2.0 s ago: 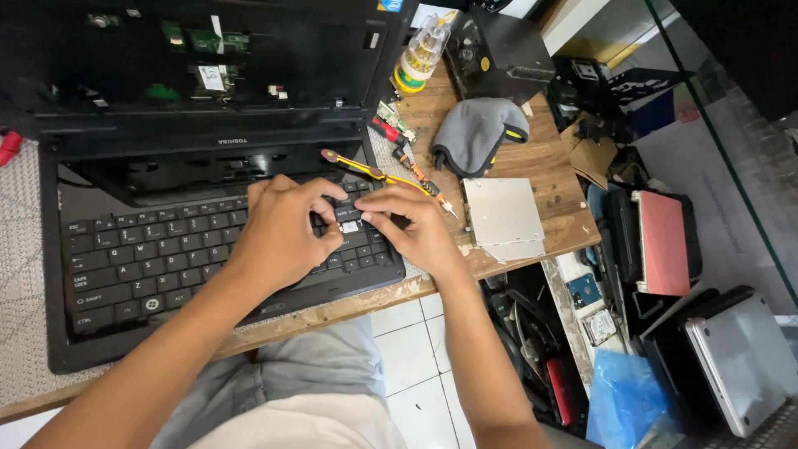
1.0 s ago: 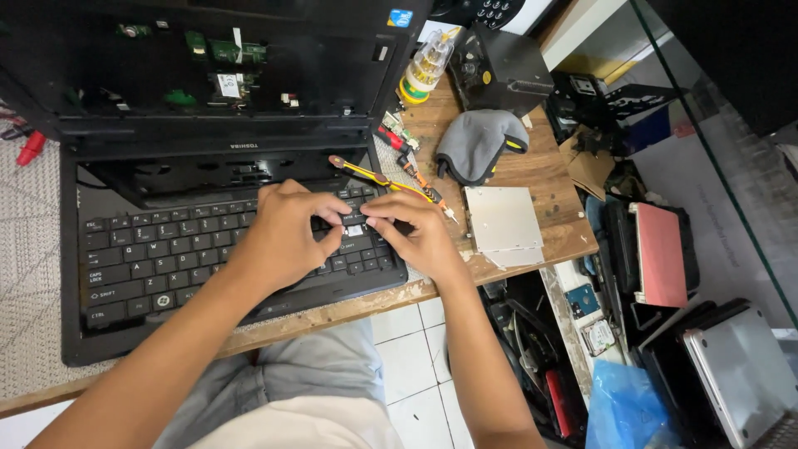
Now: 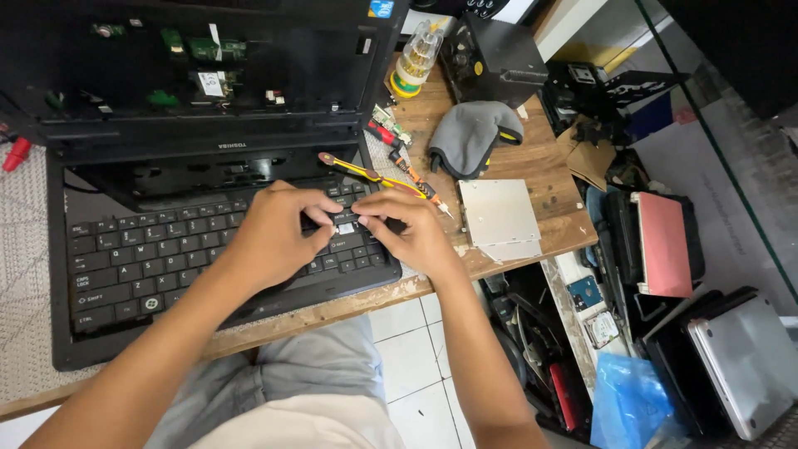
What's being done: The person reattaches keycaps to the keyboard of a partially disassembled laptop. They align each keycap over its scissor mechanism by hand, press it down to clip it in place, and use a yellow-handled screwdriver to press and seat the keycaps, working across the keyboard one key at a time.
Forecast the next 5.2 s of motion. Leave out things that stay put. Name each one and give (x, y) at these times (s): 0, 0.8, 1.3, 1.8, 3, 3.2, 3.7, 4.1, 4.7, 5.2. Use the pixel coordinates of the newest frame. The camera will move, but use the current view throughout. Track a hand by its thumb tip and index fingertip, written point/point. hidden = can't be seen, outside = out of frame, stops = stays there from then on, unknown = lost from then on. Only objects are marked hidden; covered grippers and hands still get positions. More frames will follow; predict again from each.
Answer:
left hand: (323, 230)/(336, 211) (323, 232)/(336, 223) (326, 232)/(334, 223) (325, 232)/(336, 223) (320, 268)/(332, 236) (330, 283)/(334, 232) (330, 285)/(336, 242) (308, 254)/(332, 205) (354, 270)/(344, 229) (357, 269)/(355, 218)
right hand: (360, 216)/(349, 209) (359, 219)/(347, 212) (356, 220)/(345, 215) (357, 218)/(345, 214) (363, 243)/(352, 233) (353, 256)/(348, 233) (345, 253)/(343, 241) (403, 223)/(385, 210) (397, 227)/(373, 217) (391, 227)/(371, 218)

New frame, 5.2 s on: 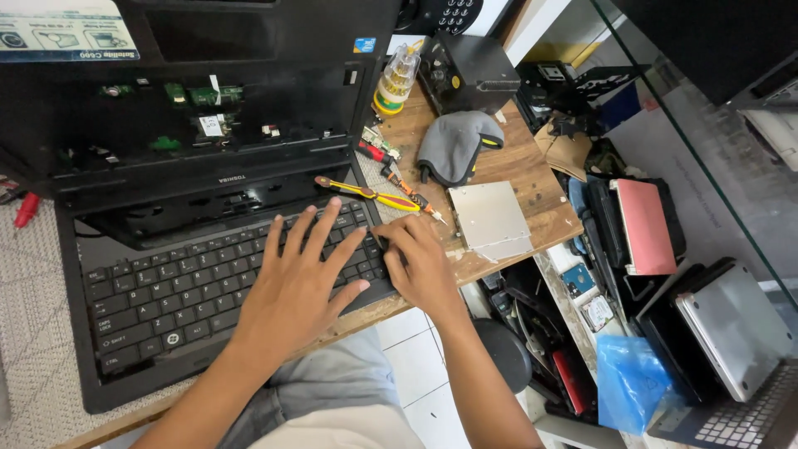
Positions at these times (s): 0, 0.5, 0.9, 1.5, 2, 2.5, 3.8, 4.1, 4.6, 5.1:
left hand: (364, 283)/(357, 235) (361, 293)/(355, 244) (349, 256)/(348, 239) (323, 243)/(338, 237) (285, 243)/(304, 236) (224, 276)/(238, 263) (243, 291)/(239, 266) (245, 283)/(240, 273) (261, 267)/(256, 276) (257, 284)/(246, 288)
right hand: (391, 239)/(372, 233) (377, 244)/(370, 233) (367, 255)/(371, 234) (363, 266)/(365, 245) (348, 259)/(343, 245) (296, 287)/(295, 265) (245, 324)/(253, 270) (248, 322)/(259, 271) (256, 316)/(267, 272) (258, 319)/(266, 276)

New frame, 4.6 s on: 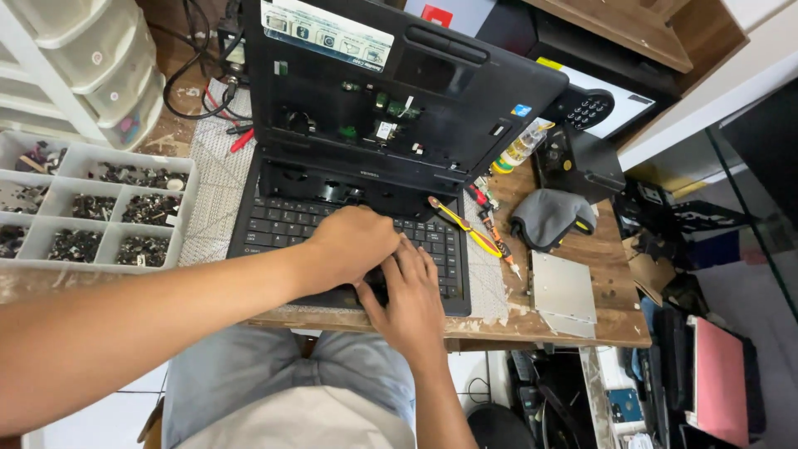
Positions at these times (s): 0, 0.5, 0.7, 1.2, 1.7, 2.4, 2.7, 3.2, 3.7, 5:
yellow and black toothbrush: (465, 226) (465, 226) (465, 226) (465, 226) (464, 224) (403, 244) (398, 245) (398, 254) (400, 248) (396, 253)
left hand: (365, 249)/(361, 252) (357, 259)/(350, 258) (356, 257)/(349, 257) (345, 235)/(353, 237) (330, 259)/(348, 256) (324, 265)/(331, 264) (321, 265)/(334, 257) stops
right hand: (354, 280)/(374, 251) (356, 283)/(373, 254) (355, 282)/(374, 252) (356, 278)/(371, 248) (456, 226)/(457, 214) (397, 249)/(376, 247) (391, 248)/(373, 249) (394, 259)/(372, 261) (394, 252)/(377, 254) (390, 257)/(372, 260)

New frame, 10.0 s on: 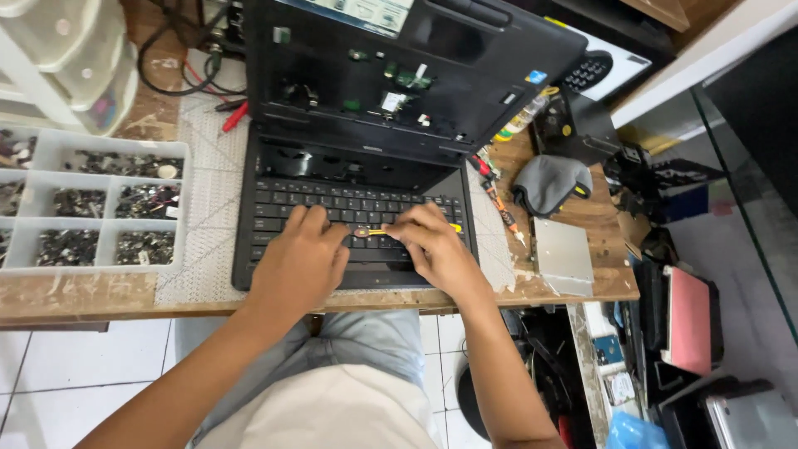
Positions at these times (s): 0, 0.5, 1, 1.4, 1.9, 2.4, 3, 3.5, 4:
left hand: (332, 247)/(341, 236) (333, 244)/(345, 235) (330, 245)/(344, 236) (332, 247)/(345, 237) (331, 244)/(342, 237) (331, 246)/(344, 238) (332, 246)/(343, 237) (331, 243)/(344, 234) (328, 226)/(345, 215)

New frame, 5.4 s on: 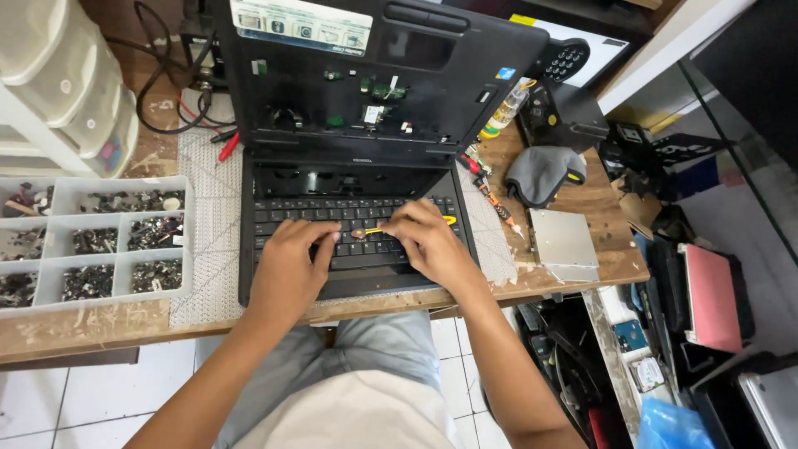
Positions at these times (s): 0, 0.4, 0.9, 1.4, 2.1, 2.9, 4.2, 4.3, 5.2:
left hand: (329, 235)/(339, 229) (331, 235)/(337, 228) (331, 238)/(339, 231) (331, 234)/(338, 229) (329, 233)/(336, 228) (327, 223)/(329, 221) (367, 221)/(359, 199) (364, 223)/(358, 203) (359, 218)/(353, 198)
right hand: (398, 230)/(383, 237) (398, 229)/(379, 234) (402, 234)/(387, 241) (394, 228)/(380, 236) (394, 238)/(380, 244) (394, 226)/(383, 228) (387, 222)/(378, 217) stops

